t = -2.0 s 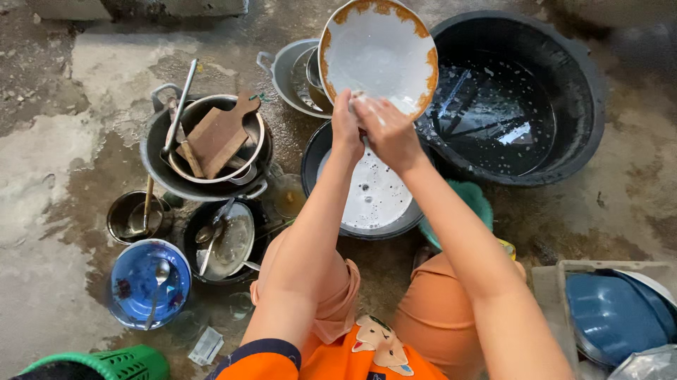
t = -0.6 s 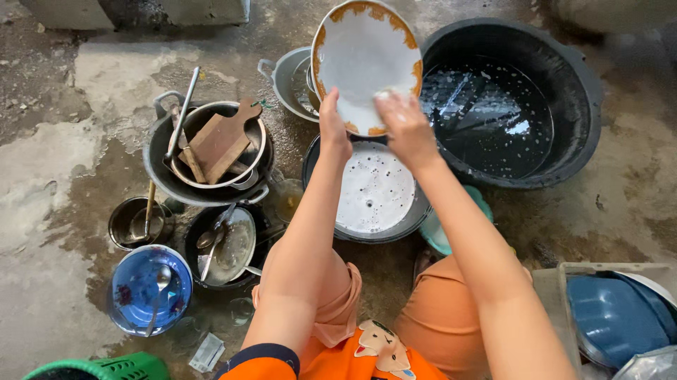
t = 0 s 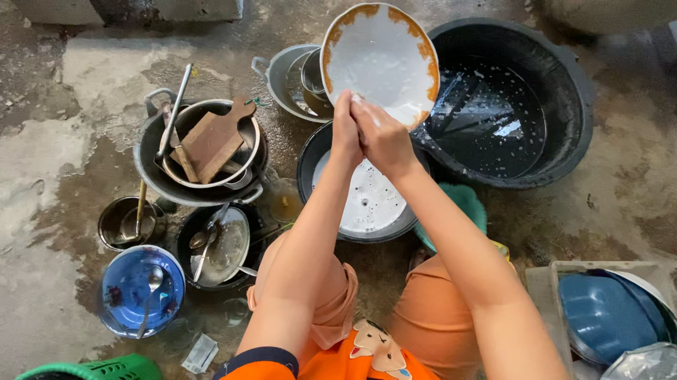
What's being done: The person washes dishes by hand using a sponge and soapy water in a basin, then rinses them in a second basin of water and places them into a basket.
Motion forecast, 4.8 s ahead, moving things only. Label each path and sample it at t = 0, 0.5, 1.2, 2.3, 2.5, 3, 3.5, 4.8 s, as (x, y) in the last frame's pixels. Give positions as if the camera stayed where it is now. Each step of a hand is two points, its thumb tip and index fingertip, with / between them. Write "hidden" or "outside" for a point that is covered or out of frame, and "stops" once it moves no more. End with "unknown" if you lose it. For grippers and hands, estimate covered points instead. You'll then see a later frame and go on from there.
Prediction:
white bowl with gold-patterned rim: (380, 65) (382, 71) (377, 69) (361, 74) (378, 87) (404, 104) (400, 98) (395, 102)
yellow-brown sponge: (359, 102) (391, 101) (357, 106) (370, 112) (403, 102) (441, 119) (417, 84) (414, 100)
left hand: (344, 94)/(359, 106) (348, 95)/(357, 91) (339, 94)/(352, 94) (325, 94)/(335, 91) (341, 95)/(351, 92) (364, 106)/(375, 106) (364, 97)/(371, 87) (357, 97)/(364, 89)
right hand: (361, 122)/(354, 101) (396, 128)/(385, 98) (362, 137)/(356, 104) (368, 139)/(364, 113) (404, 127)/(404, 98) (403, 106)/(400, 81) (415, 102)/(420, 78) (420, 108)/(422, 97)

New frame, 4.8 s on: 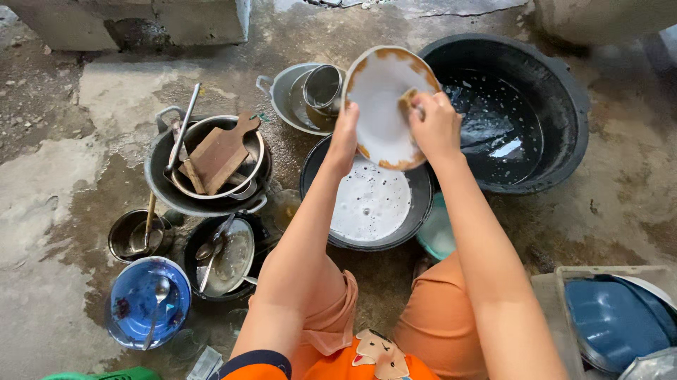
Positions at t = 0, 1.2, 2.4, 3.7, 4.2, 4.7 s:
white bowl with gold-patterned rim: (390, 107) (419, 118) (376, 91) (379, 101) (373, 109) (385, 103)
yellow-brown sponge: (408, 103) (366, 93) (392, 114) hidden hidden hidden
left hand: (353, 103)/(360, 96) (363, 108)/(375, 108) (340, 99)/(343, 89) (338, 100)/(361, 106) (332, 100)/(325, 94) (331, 97)/(344, 91)
right hand: (414, 111)/(416, 101) (376, 111)/(373, 96) (405, 120)/(396, 116) (367, 139)/(365, 128) (393, 102)/(389, 90) (439, 86)/(417, 83)

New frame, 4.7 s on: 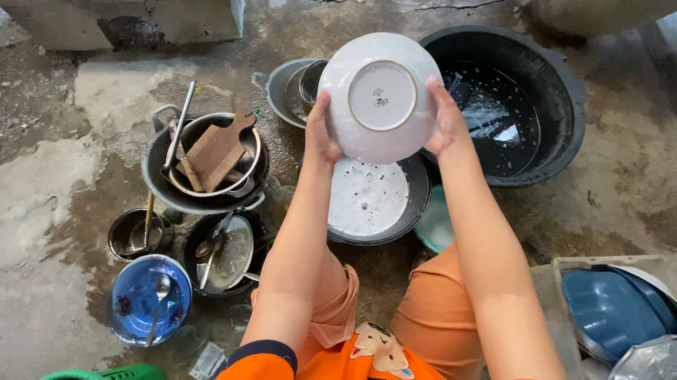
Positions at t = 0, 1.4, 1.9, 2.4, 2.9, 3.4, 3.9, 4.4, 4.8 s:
white bowl with gold-patterned rim: (381, 98) (385, 130) (384, 127) (387, 124) (389, 130) (388, 128) (384, 106) (377, 104) (353, 85)
yellow-brown sponge: hidden (374, 82) (366, 87) (403, 74) (416, 74) (412, 77) (395, 95) (377, 114) (361, 130)
left hand: (325, 93)/(339, 86) (372, 104)/(380, 110) (366, 104)/(376, 109) (367, 100)/(374, 114) (372, 106)/(381, 116) (370, 104)/(378, 113) (333, 91)/(359, 97) (336, 99)/(345, 101) (302, 89)/(316, 81)
right hand: (434, 80)/(413, 77) (388, 92)/(382, 84) (380, 97)/(371, 88) (411, 86)/(406, 68) (424, 89)/(419, 68) (422, 87)/(418, 70) (352, 112)/(347, 107) (348, 131)/(345, 129) (366, 140)/(365, 139)

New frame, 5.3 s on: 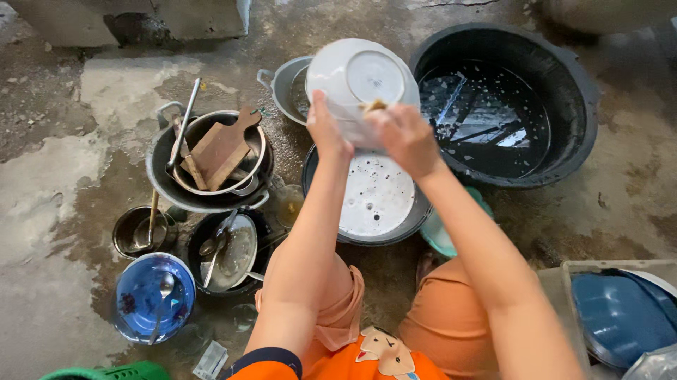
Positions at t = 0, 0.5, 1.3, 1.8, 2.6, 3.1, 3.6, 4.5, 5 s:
white bowl with gold-patterned rim: (363, 92) (367, 89) (372, 96) (374, 107) (381, 114) (383, 117) (387, 135) (398, 121) (364, 98)
yellow-brown sponge: (374, 108) (363, 109) (416, 80) (408, 99) (405, 90) (428, 89) (392, 76) (432, 70) (387, 89)
left hand: (315, 93)/(327, 86) (319, 90)/(334, 83) (331, 85)/(346, 84) (341, 89)/(355, 100) (353, 95)/(361, 111) (349, 97)/(360, 102) (370, 102)/(380, 113) (353, 97)/(371, 98) (313, 100)/(326, 92)
right hand: (377, 124)/(372, 116) (366, 127)/(361, 119) (419, 89)/(419, 81) (412, 104)/(411, 101) (412, 95)/(411, 90) (435, 94)/(433, 87) (405, 92)/(396, 77) (443, 81)/(431, 63) (384, 121)/(385, 85)

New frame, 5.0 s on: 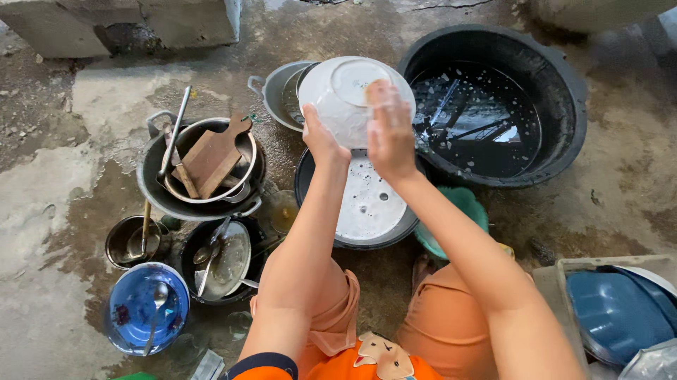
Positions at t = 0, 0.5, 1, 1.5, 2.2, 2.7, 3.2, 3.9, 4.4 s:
white bowl with gold-patterned rim: (355, 101) (345, 93) (350, 88) (353, 87) (386, 139) (390, 138) (386, 137) (382, 114) (365, 100)
yellow-brown sponge: (377, 92) (392, 82) (388, 83) (369, 97) (375, 84) (375, 80) (400, 76) (428, 82) (424, 93)
left hand: (305, 105)/(318, 97) (291, 106)/(303, 95) (292, 104)/(309, 91) (294, 102)/(311, 88) (362, 105)/(375, 111) (361, 105)/(376, 116) (360, 104)/(373, 113) (333, 97)/(350, 91) (314, 95)/(331, 86)
right hand: (376, 124)/(375, 88) (386, 115)/(399, 77) (390, 113)/(393, 78) (375, 130)/(372, 97) (387, 108)/(377, 91) (380, 103)/(377, 83) (401, 94)/(398, 79) (436, 91)/(431, 78) (424, 105)/(427, 86)

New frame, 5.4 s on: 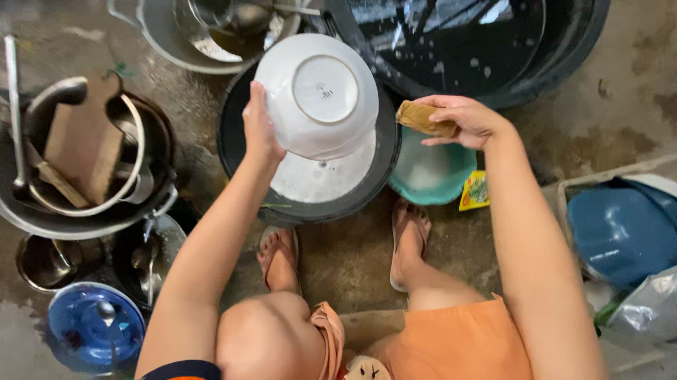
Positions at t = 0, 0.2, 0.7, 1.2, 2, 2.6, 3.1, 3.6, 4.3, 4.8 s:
white bowl with gold-patterned rim: (316, 96) (314, 106) (308, 115) (294, 125) (306, 133) (333, 165) (323, 134) (314, 131) (329, 149) (303, 116)
yellow-brown sponge: (425, 118) (436, 141) (411, 165) (407, 159) (399, 148) (399, 148) (399, 148) (399, 148) (399, 148) hidden
left hand: (253, 83)/(276, 79) (254, 93)/(277, 89) (254, 103)/(276, 99) (250, 112)/(266, 107) (300, 119)/(294, 131) (315, 184)/(314, 170) (297, 148)/(278, 119) (292, 138)/(289, 145) (297, 149)/(300, 151) (289, 129)/(286, 130)
right hand: (430, 117)/(413, 107) (441, 140)/(427, 135) (417, 162)/(410, 156) (388, 120)/(395, 126) (338, 104)/(330, 125) (343, 148)/(345, 143) (349, 133)/(353, 121) (334, 113)/(338, 108) (354, 141)/(358, 131) (314, 90)/(312, 88)

